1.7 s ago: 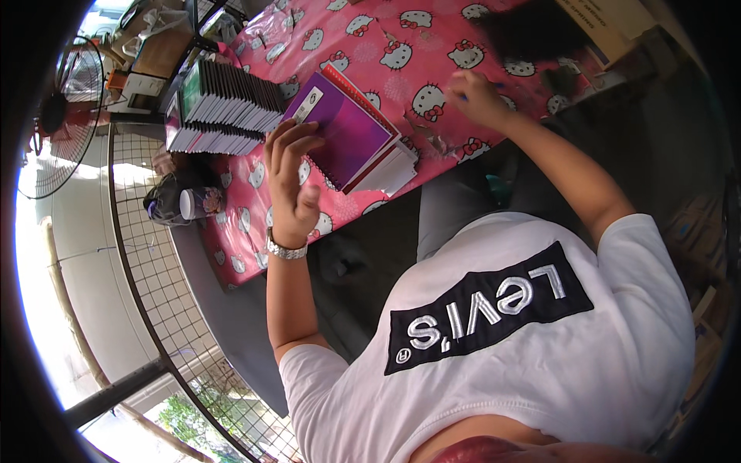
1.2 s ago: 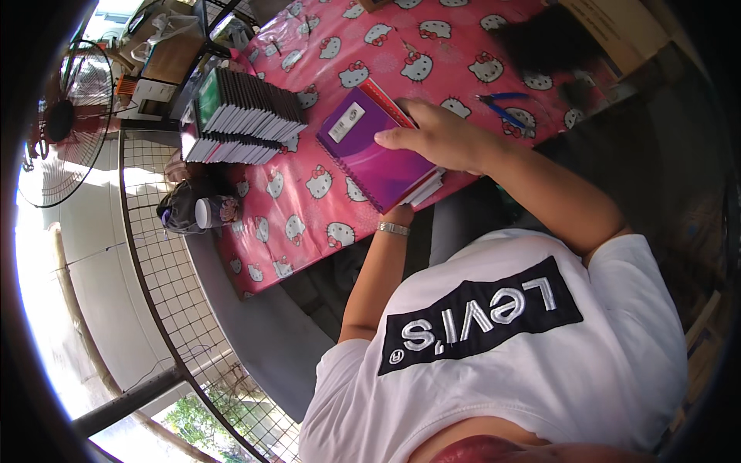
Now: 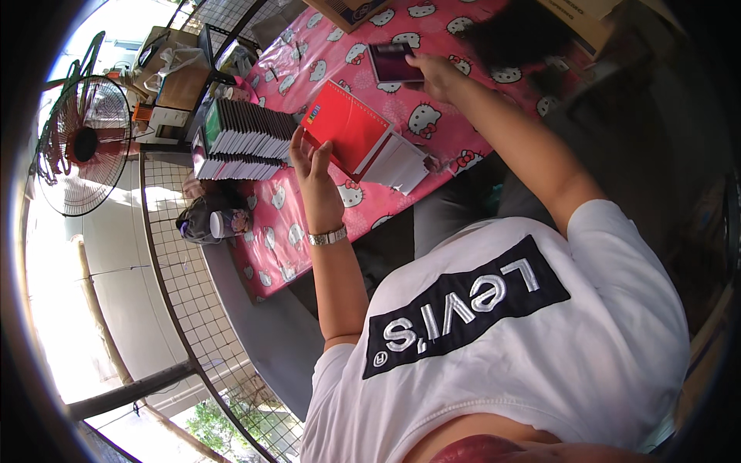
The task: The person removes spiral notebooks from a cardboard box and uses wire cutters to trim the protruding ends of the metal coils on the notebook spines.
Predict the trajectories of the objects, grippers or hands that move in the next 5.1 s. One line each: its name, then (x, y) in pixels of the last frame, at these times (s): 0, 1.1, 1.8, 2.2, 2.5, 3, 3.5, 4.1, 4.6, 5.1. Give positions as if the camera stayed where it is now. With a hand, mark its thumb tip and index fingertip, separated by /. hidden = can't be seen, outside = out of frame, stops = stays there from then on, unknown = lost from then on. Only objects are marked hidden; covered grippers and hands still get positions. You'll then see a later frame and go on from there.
purple spiral notebook: (395, 63) hidden (412, 88) stops
stack of unbound red notebooks: (365, 141) (353, 152) (363, 153) (361, 160) (360, 160) (358, 152) (350, 172) (356, 172) (377, 166) (377, 166)
red notebook: (344, 127) (332, 142) (338, 148) (339, 156) (341, 155) (336, 146) (328, 172) (338, 170) stops
left hand: (327, 144)/(303, 127) (293, 138)/(309, 127) (358, 149)/(358, 138) (343, 148)/(344, 138) (349, 174)/(349, 161) (367, 179)/(371, 173) (367, 198)/(378, 197) (364, 192)/(365, 185) (297, 201)/(281, 194) (345, 176)/(347, 148)
right hand: (402, 58)/(399, 61) (367, 93)/(388, 102) (402, 159)/(396, 160) (391, 178)/(388, 176) (428, 140)/(424, 145) (379, 115)/(372, 131) (352, 132)/(360, 145) (370, 136)/(373, 150) (439, 48)/(442, 48) (496, 43)/(500, 40)

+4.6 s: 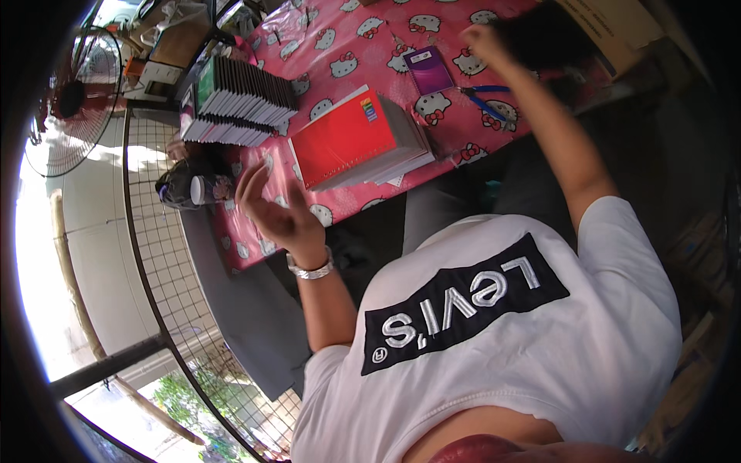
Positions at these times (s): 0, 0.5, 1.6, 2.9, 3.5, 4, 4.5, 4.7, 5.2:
red notebook: (343, 140) (343, 140) (350, 117) (347, 119) (357, 123) (361, 122) (360, 122) (354, 121) (362, 117)
dark green rubber pad: (563, 88) (563, 88) (563, 88) (563, 88) (563, 88) (563, 88) (564, 94) (509, 47) (358, 60)
black spiral coil: hidden (533, 52) (384, 132) (398, 88) (410, 97) (417, 90) (441, 88) (445, 94) (414, 93)
left hand: (296, 169)/(280, 158) (355, 149)/(364, 118) (333, 134)/(348, 115) (348, 116)/(345, 100) (365, 114)/(360, 97) (356, 108)/(351, 99) (348, 111)/(332, 93) (360, 115)/(338, 100) (350, 117)/(331, 98)
right hand: (469, 34)/(472, 35) (525, 43)/(530, 41) (403, 140)/(389, 114) (390, 82)/(363, 83) (412, 9)/(399, 1) (451, 107)/(444, 90) (549, 98)/(560, 83) (490, 45)/(478, 36) (371, 86)/(356, 76)

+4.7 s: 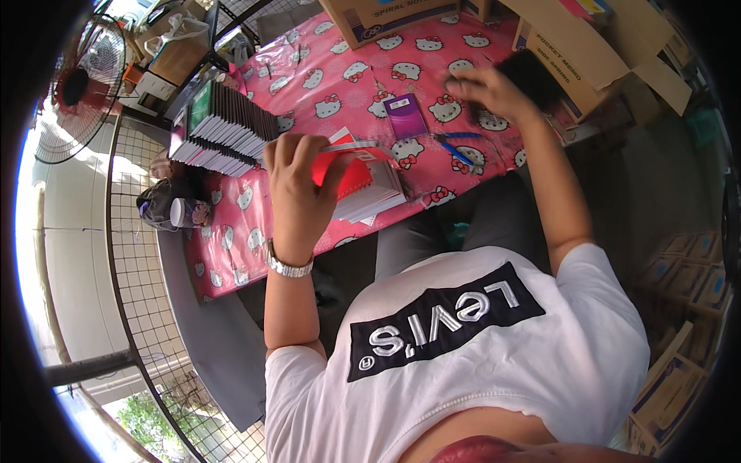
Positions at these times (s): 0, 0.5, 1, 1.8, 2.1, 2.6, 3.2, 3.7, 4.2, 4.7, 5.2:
blue wire cutters: (456, 144) (456, 144) (456, 144) (456, 144) (456, 144) (456, 144) (458, 121) (294, 196) (389, 180) (478, 170) (478, 170)
red notebook: (336, 162) (324, 170) (305, 174) (290, 163) (273, 181) (266, 163) (277, 155) (275, 149) (214, 188) (284, 240) (284, 240)
dark green rubber pad: (475, 98) (290, 139) (213, 191) (447, 188) stops
black spiral coil: (417, 141) (390, 139) (345, 132) (320, 119) (292, 151) (300, 115) (308, 114) (304, 118) (224, 168) hidden hidden
left hand: (342, 157)/(324, 142) (333, 158)/(318, 139) (310, 157)/(295, 142) (300, 164)/(288, 161) (299, 165)/(282, 162) (284, 160)/(278, 159) (285, 157)/(284, 154) (289, 167)/(284, 156) (239, 200)/(232, 196) (282, 204)/(269, 200) (330, 210)/(338, 188)
right hand: (459, 96)/(449, 87) (355, 132)/(341, 122) (315, 108)/(305, 120) (361, 87)/(354, 65) (319, 140)/(309, 130) (397, 69)/(394, 55) (444, 127)/(451, 109) (322, 191)/(301, 155) (414, 122)/(410, 96) (467, 96)/(473, 91) (467, 76)/(466, 60)

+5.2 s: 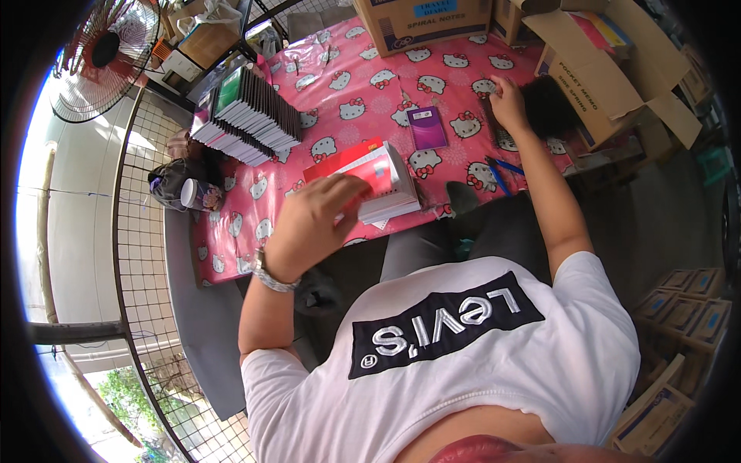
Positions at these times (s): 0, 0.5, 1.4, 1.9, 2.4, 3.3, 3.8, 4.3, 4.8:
blue wire cutters: (500, 170) (500, 170) (500, 170) (500, 170) (500, 170) (500, 170) (498, 173) (498, 173) (353, 177)
red notebook: (357, 174) (358, 163) (342, 158) (363, 165) (350, 165) (356, 161) (353, 152) (338, 139) (343, 132)
dark green rubber pad: (462, 197) (462, 197) (462, 197) (462, 197) (414, 100) (373, 101) (427, 144) (455, 169) (455, 169)
black spiral coil: (491, 116) (410, 125) (408, 140) (445, 152) (437, 147) (387, 135) (377, 123) (352, 111) (350, 115)
left hand: (351, 205)/(361, 185) (377, 151)/(354, 148) (390, 153)/(365, 148) (374, 163)/(374, 145) (365, 161)/(347, 147) (342, 154)/(330, 140) (335, 147)/(325, 139) (323, 142)/(318, 134) (324, 151)/(322, 142)
right hand: (489, 94)/(489, 79) (412, 130)/(393, 117) (410, 140)/(384, 128) (430, 142)/(414, 122) (430, 115)/(406, 113) (366, 109)/(348, 111) (424, 143)/(429, 132) (496, 181)/(508, 162) (383, 202)/(365, 144)

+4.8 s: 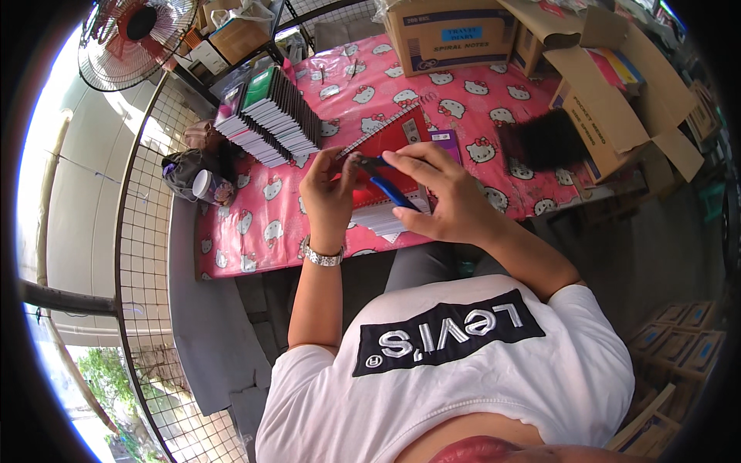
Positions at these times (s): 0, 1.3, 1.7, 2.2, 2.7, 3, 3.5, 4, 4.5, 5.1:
blue wire cutters: (387, 183) (507, 202) stops
red notebook: (386, 139) (334, 231) (347, 237) stops
red notebook: (384, 181) (384, 181) (384, 181) (398, 170) (387, 179) (398, 172) (381, 163) (381, 161) (386, 170) (399, 172)
dark green rubber pad: (468, 191) (468, 191) (468, 191) (468, 191) (468, 191) hidden hidden hidden (445, 194) (429, 149)
black spiral coil: hidden hidden (508, 140) (480, 135) (455, 142) (441, 159) (436, 154) (440, 156) (448, 189) (448, 175)
left hand: (350, 159)/(350, 150) (334, 232)/(324, 217) (304, 199)/(294, 187) (390, 204)/(397, 190) (392, 216)/(409, 197) (382, 190)/(389, 169) (413, 163)/(394, 159) (409, 168)/(402, 148) (395, 171)/(395, 159) (396, 170)/(385, 154)
right hand: (405, 212)/(395, 156) (504, 157)/(512, 150) (506, 146)/(510, 139) (489, 146)/(475, 123) (452, 153)/(444, 136) (440, 157)/(429, 137) (439, 152)/(418, 140) (430, 150)/(407, 130) (452, 214)/(455, 193) (430, 153)/(422, 151)

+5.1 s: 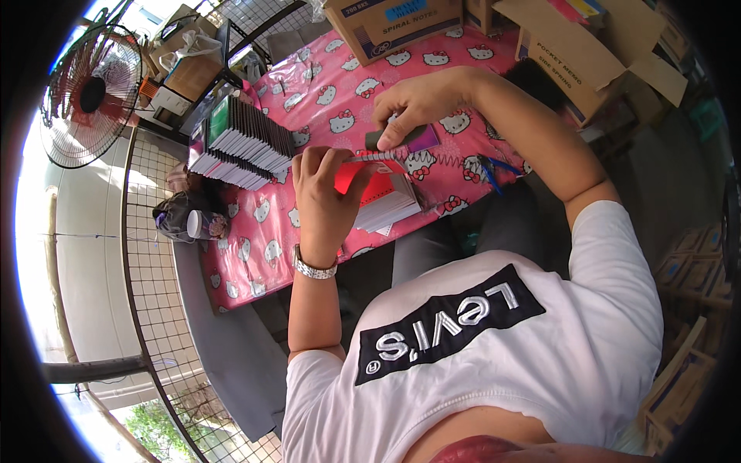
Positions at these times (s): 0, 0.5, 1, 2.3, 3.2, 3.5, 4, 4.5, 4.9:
blue wire cutters: (492, 168) (492, 168) (492, 168) (344, 196) (476, 174) (476, 174) (476, 174) (476, 174) hidden
red notebook: (361, 171) (355, 170) (350, 171) (308, 157) (317, 236) (324, 245) stops
red notebook: hidden hidden hidden (341, 184) (341, 184) (341, 184) (356, 178) (356, 172) (358, 171)
dark green rubber pad: (391, 137) (373, 108) (353, 131) (433, 163) stops
black spiral coil: (417, 159) (372, 147) (358, 152) (337, 128) hidden hidden hidden hidden hidden
black spiral coil: hidden hidden hidden hidden hidden (484, 103) (453, 104) (413, 136) (412, 140)
left hand: (363, 168)/(347, 154) (334, 170)/(323, 156) (335, 169)/(323, 157) (315, 178)/(309, 160) (315, 252)/(307, 250) (299, 245)/(292, 242) (373, 208)/(379, 193) (372, 201)/(378, 183) (371, 196)/(375, 184)
right hand: (391, 142)/(386, 141) (369, 128)/(355, 128) (349, 134)/(353, 139) (362, 222)/(346, 187) (483, 121)/(489, 111) (486, 111)/(487, 104) (450, 107)/(445, 91) (416, 145)/(406, 134) (412, 148)/(401, 137)

